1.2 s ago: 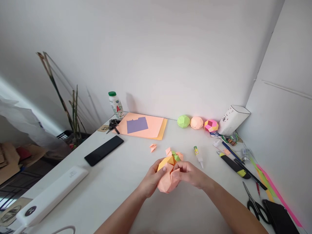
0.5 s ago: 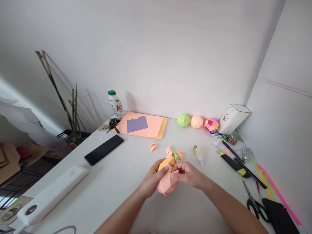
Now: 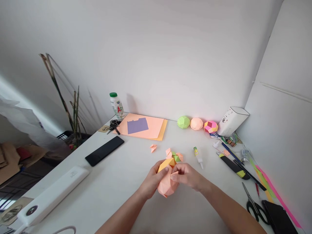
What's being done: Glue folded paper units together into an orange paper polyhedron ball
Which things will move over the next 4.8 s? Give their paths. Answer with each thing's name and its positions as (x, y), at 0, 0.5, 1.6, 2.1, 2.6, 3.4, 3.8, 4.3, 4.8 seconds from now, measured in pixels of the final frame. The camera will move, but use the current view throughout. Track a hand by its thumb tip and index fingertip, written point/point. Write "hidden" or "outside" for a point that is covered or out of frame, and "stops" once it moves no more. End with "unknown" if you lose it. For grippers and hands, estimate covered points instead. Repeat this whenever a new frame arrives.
unfinished peach and orange paper polyhedron ball: (168, 179) (167, 174) (164, 166) (169, 169) (172, 175) (172, 178) (161, 169) (161, 165) (161, 170)
left hand: (168, 166)/(171, 161) (162, 159)/(174, 161) (153, 157)/(169, 156) (161, 163)/(167, 157) (168, 168)/(171, 159) (166, 169)/(172, 160) (152, 157)/(167, 156) (154, 157)/(166, 154) (155, 158)/(166, 157)
right hand: (171, 176)/(176, 178) (185, 162)/(181, 158) (184, 176)/(186, 183) (184, 176)/(186, 183) (185, 172)/(186, 179) (184, 174)/(185, 180) stops

